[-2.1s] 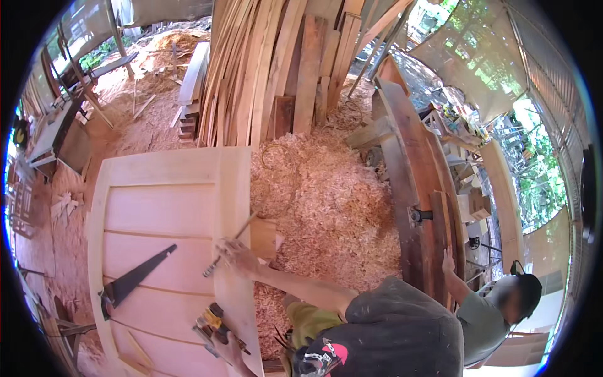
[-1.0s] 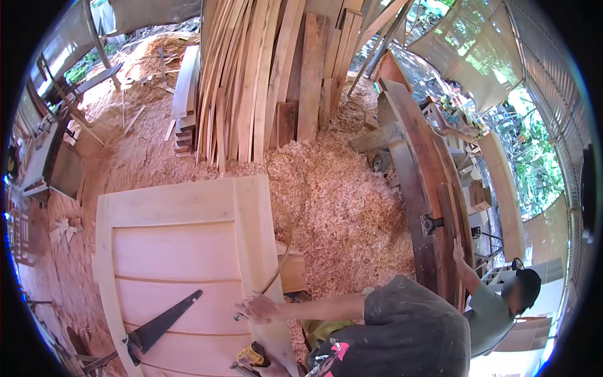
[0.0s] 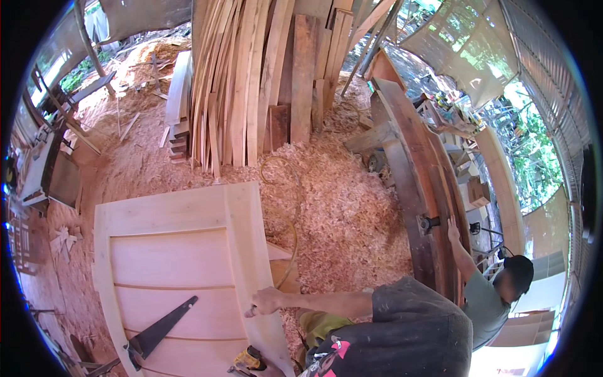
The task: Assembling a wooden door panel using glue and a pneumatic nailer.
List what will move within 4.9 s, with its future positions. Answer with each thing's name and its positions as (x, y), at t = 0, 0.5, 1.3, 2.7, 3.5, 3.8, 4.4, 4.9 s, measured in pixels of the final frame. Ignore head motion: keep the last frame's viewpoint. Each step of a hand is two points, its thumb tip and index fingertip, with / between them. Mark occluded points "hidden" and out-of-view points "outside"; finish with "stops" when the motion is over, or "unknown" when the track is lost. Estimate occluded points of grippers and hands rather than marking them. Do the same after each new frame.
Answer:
yellow pneumatic nail gun: (247, 363) (237, 373) outside outside outside outside outside outside
yellow air hose with metal coupler: (288, 270) (291, 325) (321, 338) (330, 354) (336, 350) (333, 348) (331, 363) (333, 359)
left hand: (241, 366)/(244, 361) (245, 368)/(244, 368) outside outside outside outside outside outside
right hand: (246, 317)/(258, 309) (277, 321)/(286, 324) (276, 368)/(287, 370) outside outside outside outside outside

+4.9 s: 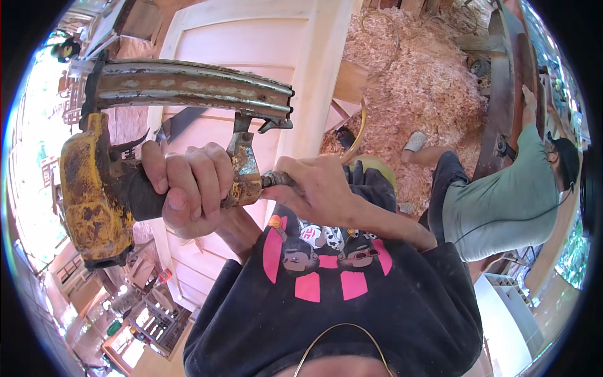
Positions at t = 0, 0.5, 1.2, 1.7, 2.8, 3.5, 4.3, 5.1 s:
yellow pneumatic nail gun: (146, 170) (129, 173) (66, 206) (62, 227) (494, 161) (533, 251) (535, 215) (516, 225)
yellow air hose with metal coupler: (359, 137) (324, 134) (294, 141) (291, 136) (445, 212) (469, 257) (470, 230) (435, 234)
left hand: (169, 193)/(156, 182) (150, 196)/(141, 188) (183, 161)/(173, 167) (184, 182)/(174, 179) (454, 132)/(451, 123) (513, 226)/(516, 218) (511, 197)/(514, 188) (494, 238)/(495, 224)
right hand: (263, 198)/(280, 180) (265, 201)/(255, 179) (268, 172)/(267, 158) (268, 171)/(280, 175) (414, 181)/(412, 174) (465, 232)/(447, 221) (462, 212)/(448, 202) (466, 236)/(480, 214)

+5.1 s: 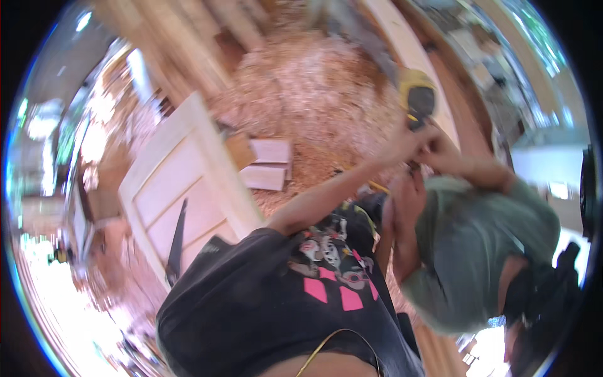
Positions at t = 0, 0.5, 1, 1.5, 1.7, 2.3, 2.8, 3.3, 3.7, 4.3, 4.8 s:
yellow pneumatic nail gun: (416, 99) (458, 119) (492, 113) (492, 113) (492, 113) (492, 113) (492, 113) (492, 113) (492, 113) (329, 132) (315, 91)
yellow air hose with metal coupler: (377, 187) (383, 193) (395, 181) (392, 162) stops
left hand: (430, 130)/(422, 119) (451, 141)/(452, 126) (351, 129)/(353, 117) (226, 173)/(211, 172) (226, 180)/(211, 180) (224, 184)/(210, 183) (224, 187)/(210, 186) (225, 186)/(211, 186) (229, 184)/(215, 183) (240, 179)/(224, 179) (242, 180)/(226, 179)
right hand: (412, 157)/(406, 128) (427, 166)/(415, 173) (387, 181)/(410, 186) (355, 183)/(358, 182) (352, 186)/(355, 184) (337, 177)/(341, 173) (333, 173)/(336, 169) (333, 173)/(337, 169) (338, 175)/(340, 172) (335, 152)/(335, 138) (317, 107)/(318, 108)

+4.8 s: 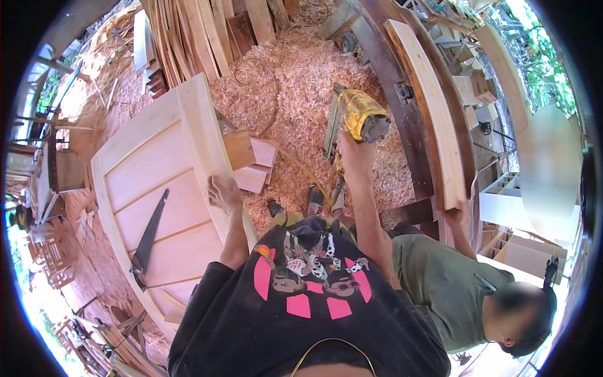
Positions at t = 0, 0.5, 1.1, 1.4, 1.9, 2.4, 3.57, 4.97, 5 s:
yellow pneumatic nail gun: (353, 121) (349, 121) (353, 131) (339, 165) (345, 164) (337, 178) (371, 168) (362, 171) (362, 170)
left hand: (230, 180)/(214, 176) (231, 180)/(214, 176) (230, 179)/(212, 175) (231, 185)/(213, 180) (285, 151)/(265, 122) (326, 149)/(331, 136) (302, 200)/(289, 181) (281, 177)/(285, 177) (277, 181)/(281, 181)
right hand: (343, 133)/(343, 134) (336, 134)/(338, 131) (340, 149)/(339, 155) (324, 175)/(326, 175) (348, 171)/(333, 154) (349, 186)/(327, 167) (377, 169)/(361, 148) (358, 176)/(359, 182) (355, 176)/(356, 180)

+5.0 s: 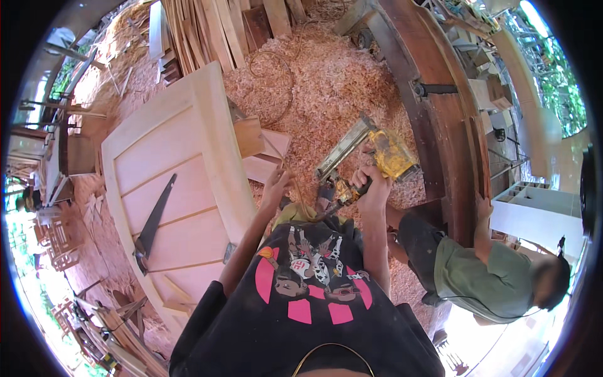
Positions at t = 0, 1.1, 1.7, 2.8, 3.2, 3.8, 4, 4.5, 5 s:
yellow pneumatic nail gun: (372, 158) (192, 253) (192, 253) (198, 254) stops
yellow air hose with metal coupler: (320, 217) (255, 209) (252, 205) (257, 214) stops
left hand: (287, 170)/(291, 170) (218, 229)/(218, 226) (205, 227)/(211, 235) (205, 158)/(196, 164) (209, 163)/(207, 166) (217, 190)/(218, 194) (215, 179)/(218, 197) (205, 147)/(215, 163) (135, 197)/(138, 208)
right hand: (366, 167)/(367, 171) (245, 219)/(237, 201) (259, 204)/(265, 198) (352, 134)/(352, 132) (357, 98)/(360, 100) (241, 22)/(243, 24) (232, 24)/(235, 24) (167, 37)/(170, 35) (114, 95)/(117, 95)

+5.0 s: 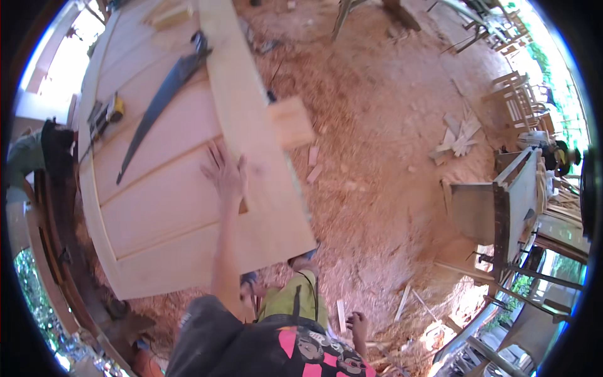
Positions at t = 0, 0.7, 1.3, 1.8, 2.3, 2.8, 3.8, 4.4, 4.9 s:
left hand: (243, 158)/(216, 143) (272, 223)/(244, 221) (261, 122)/(239, 122) outside outside outside outside outside outside
right hand: (354, 314)/(353, 312) (411, 209)/(409, 211) (375, 84)/(374, 91) (338, 9)/(339, 14) outside/(317, 1) outside outside outside outside

